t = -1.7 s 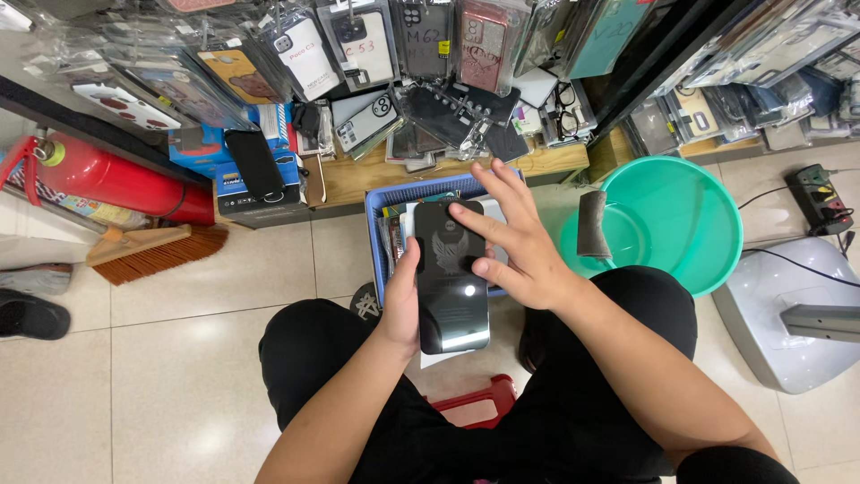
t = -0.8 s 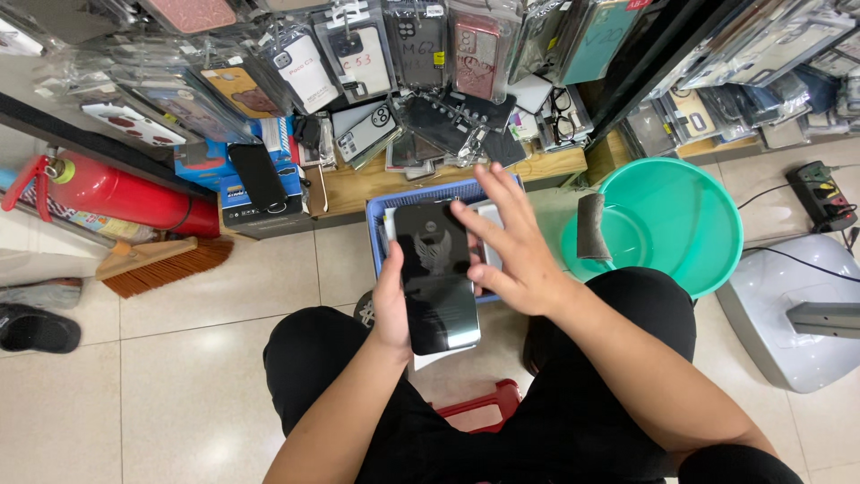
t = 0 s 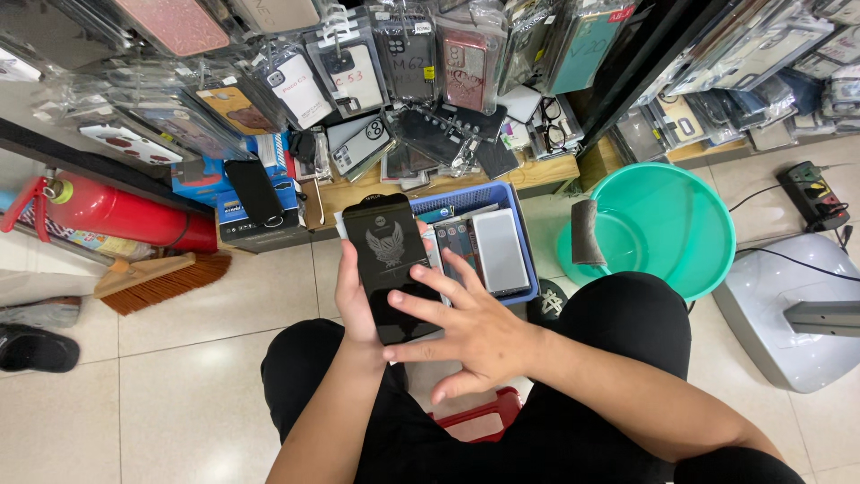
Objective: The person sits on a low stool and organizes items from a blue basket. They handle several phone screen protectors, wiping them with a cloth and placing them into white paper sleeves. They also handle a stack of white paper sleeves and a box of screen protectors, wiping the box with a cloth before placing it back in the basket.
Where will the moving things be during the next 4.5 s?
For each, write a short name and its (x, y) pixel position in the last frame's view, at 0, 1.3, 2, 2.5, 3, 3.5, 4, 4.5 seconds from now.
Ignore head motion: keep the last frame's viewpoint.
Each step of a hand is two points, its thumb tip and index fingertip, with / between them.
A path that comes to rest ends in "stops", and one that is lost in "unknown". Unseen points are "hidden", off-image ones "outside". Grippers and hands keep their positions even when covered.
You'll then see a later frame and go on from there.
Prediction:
black screen protector with eagle logo: (392, 268) (426, 283) (452, 297) (436, 286) (453, 290) (439, 286) (435, 281) (392, 264)
white paper sleeve with handwriting: (341, 229) (423, 366) (425, 379) (425, 368) (440, 367) (431, 367) (426, 364) (414, 339)
left hand: (345, 240)/(408, 219) (387, 233)/(450, 222) (427, 266)/(474, 256) (410, 265)/(436, 236) (417, 260)/(449, 239) (414, 256)/(438, 226) (395, 244)/(448, 230) (343, 233)/(400, 213)
right hand: (433, 403)/(387, 357) (436, 348)/(396, 303) (469, 275)/(444, 205) (461, 257)/(446, 197) (438, 303)/(416, 233) (458, 269)/(445, 207) (466, 272)/(447, 201) (451, 316)/(417, 252)

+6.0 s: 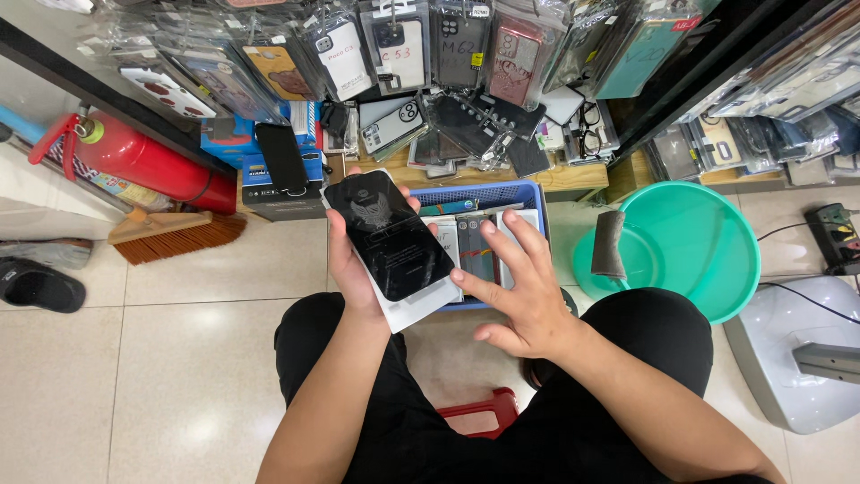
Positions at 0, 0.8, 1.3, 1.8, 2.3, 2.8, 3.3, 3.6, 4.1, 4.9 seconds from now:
black screen protector with eagle logo: (388, 235) (455, 273) (483, 281) (492, 276) (521, 256) (537, 259) stops
white paper sleeve with handwriting: (414, 307) (428, 280) (470, 279) (476, 263) (443, 261) (439, 260) (457, 269) stops
left hand: (331, 210)/(361, 172) (445, 250)/(439, 190) (511, 327)/(494, 223) (521, 299)/(470, 201) (455, 260)/(446, 193) (447, 248)/(449, 204) (473, 258)/(468, 201) (479, 253)/(473, 195) (466, 258)/(489, 217) (467, 256)/(474, 197)
right hand: (478, 341)/(451, 277) (481, 370)/(442, 321) (530, 310)/(487, 258) (489, 272)/(498, 199) (559, 199)/(487, 201) (608, 213)/(497, 215) (590, 205)/(490, 224) (589, 201)/(493, 222) (600, 209)/(488, 226) (596, 206)/(489, 222)

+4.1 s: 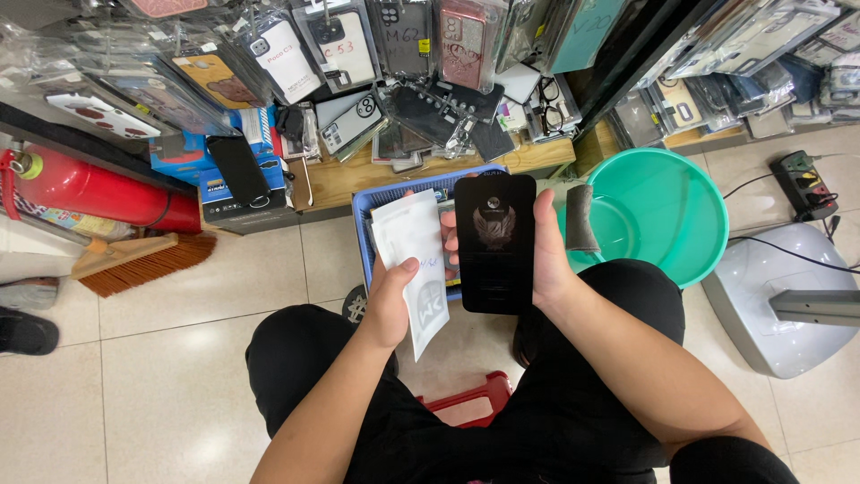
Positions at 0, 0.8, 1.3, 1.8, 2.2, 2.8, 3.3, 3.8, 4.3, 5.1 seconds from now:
black screen protector with eagle logo: (496, 242) (494, 241) (492, 243) (488, 242) (418, 236) (388, 226) (424, 242) (490, 237) (492, 249) (486, 257)
white paper sleeve with handwriting: (410, 268) (414, 268) (414, 266) (417, 257) (422, 322) (405, 318) (418, 323) (450, 263) (448, 253) (445, 274)
left hand: (421, 255)/(443, 210) (422, 253)/(426, 191) (422, 253)/(424, 192) (434, 258)/(415, 195) (398, 238)/(433, 207) (351, 233)/(411, 207) (394, 245)/(443, 218) (439, 246)/(460, 221) (445, 254)/(457, 245) (449, 254)/(458, 237)
right hand: (552, 189)/(446, 218) (548, 186)/(446, 214) (548, 196)/(444, 222) (528, 219)/(476, 171) (500, 213)/(485, 164) (492, 208)/(460, 189) (483, 231)/(467, 182) (509, 201)/(511, 148) (529, 216)/(509, 148) (520, 216)/(498, 157)

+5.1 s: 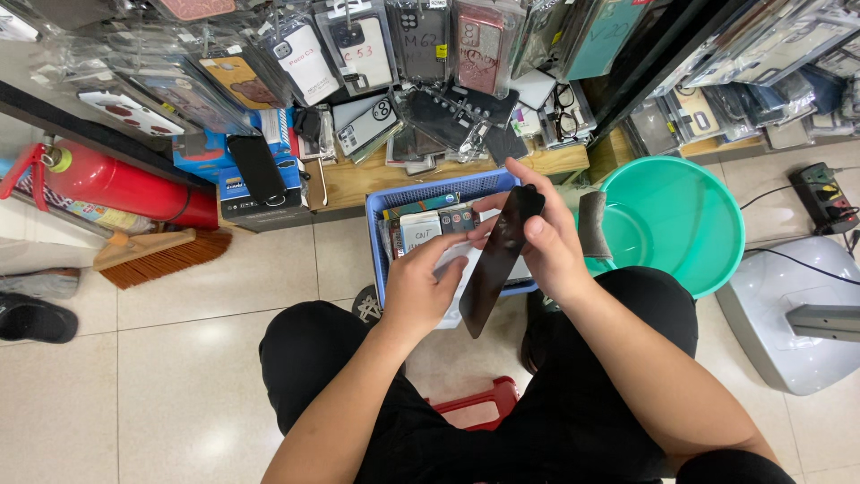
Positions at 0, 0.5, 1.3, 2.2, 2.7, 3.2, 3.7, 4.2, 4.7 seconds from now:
black screen protector with eagle logo: (499, 259) (531, 206) (495, 221) hidden hidden hidden hidden hidden hidden
white paper sleeve with handwriting: (457, 276) (454, 262) (447, 260) (450, 286) (459, 281) (415, 263) (443, 242) (475, 263) (422, 240)
left hand: (461, 255)/(471, 239) (453, 249)/(454, 245) (452, 249)/(459, 244) (453, 235)/(452, 242) (468, 254)/(460, 246) (373, 206)/(386, 225) (423, 231)/(423, 249) (462, 249)/(452, 265) (383, 185)/(398, 203)
right hand: (534, 219)/(513, 161) (607, 162)/(581, 139) (566, 172)/(569, 148) (460, 260)/(451, 228) (470, 248)/(461, 227) (424, 327)/(430, 338) (435, 274)/(430, 288) (504, 199)/(495, 212) (448, 232)/(444, 239)

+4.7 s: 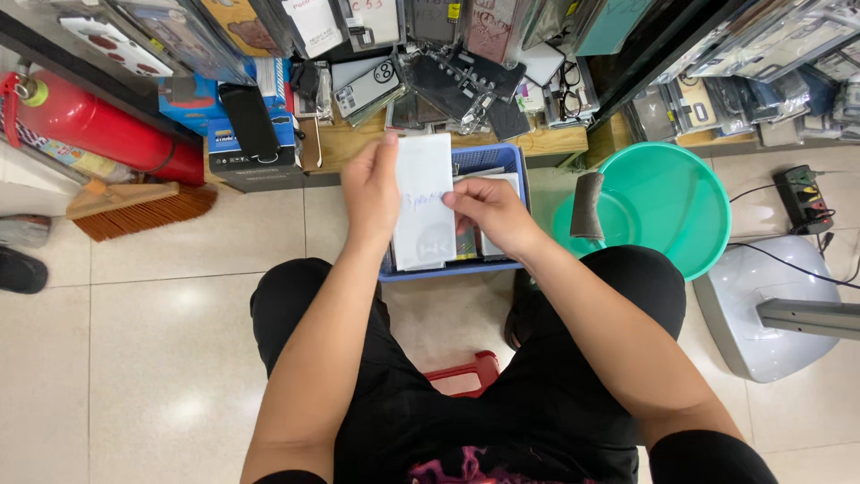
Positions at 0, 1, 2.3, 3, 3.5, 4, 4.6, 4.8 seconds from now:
plain white paper sleeve: (500, 202) (500, 202) (437, 218) (441, 208) (488, 258) (523, 299) (502, 323) (484, 342)
plain gray screen protector: hidden hidden hidden (421, 153) (471, 179) (512, 210) (495, 245) (472, 274)
left hand: (388, 139)/(403, 160) (521, 292)/(520, 275) (383, 185)/(446, 153) (388, 187)/(484, 206) (438, 207)/(507, 220) (477, 254)/(549, 294) (457, 225)/(530, 247) (442, 218)/(509, 235)
right hand: (449, 196)/(445, 203) (478, 213)/(511, 194) (432, 273)/(442, 305) (439, 275)/(438, 277) (535, 187)/(472, 158) (541, 188)/(482, 168) (548, 155)/(488, 160) (500, 191)/(453, 197)

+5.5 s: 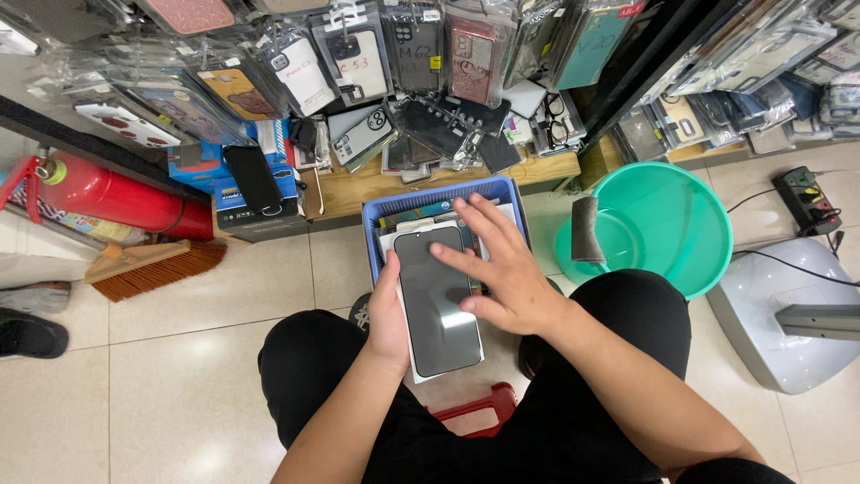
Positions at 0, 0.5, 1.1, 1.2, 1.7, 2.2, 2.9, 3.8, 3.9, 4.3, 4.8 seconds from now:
plain white paper sleeve: (419, 375) (332, 232) (480, 346) (479, 345) (343, 232) (473, 357) (359, 234) (421, 390) (421, 387) (400, 256) (383, 248)
plain gray screen protector: (438, 301) (387, 279) (442, 313) (441, 313) (395, 286) (440, 315) (405, 281) (451, 316) (450, 315) (441, 311) (437, 297)
left hand: (393, 250)/(440, 234) (331, 237)/(403, 228) (402, 256)/(454, 245) (417, 259)/(451, 239) (339, 237)/(415, 239) (403, 255)/(458, 239) (359, 241)/(431, 241) (423, 261)/(486, 296) (415, 271)/(472, 273) (398, 257)/(464, 249) (394, 252)/(441, 235)
right hand: (460, 314)/(429, 248) (431, 410)/(392, 375) (464, 285)/(448, 220) (461, 296)/(439, 230) (433, 429)/(384, 377) (463, 336)/(417, 288) (431, 402)/(384, 357) (466, 306)/(435, 242) (456, 303)/(439, 229) (449, 300)/(434, 231) (457, 290)/(448, 216)

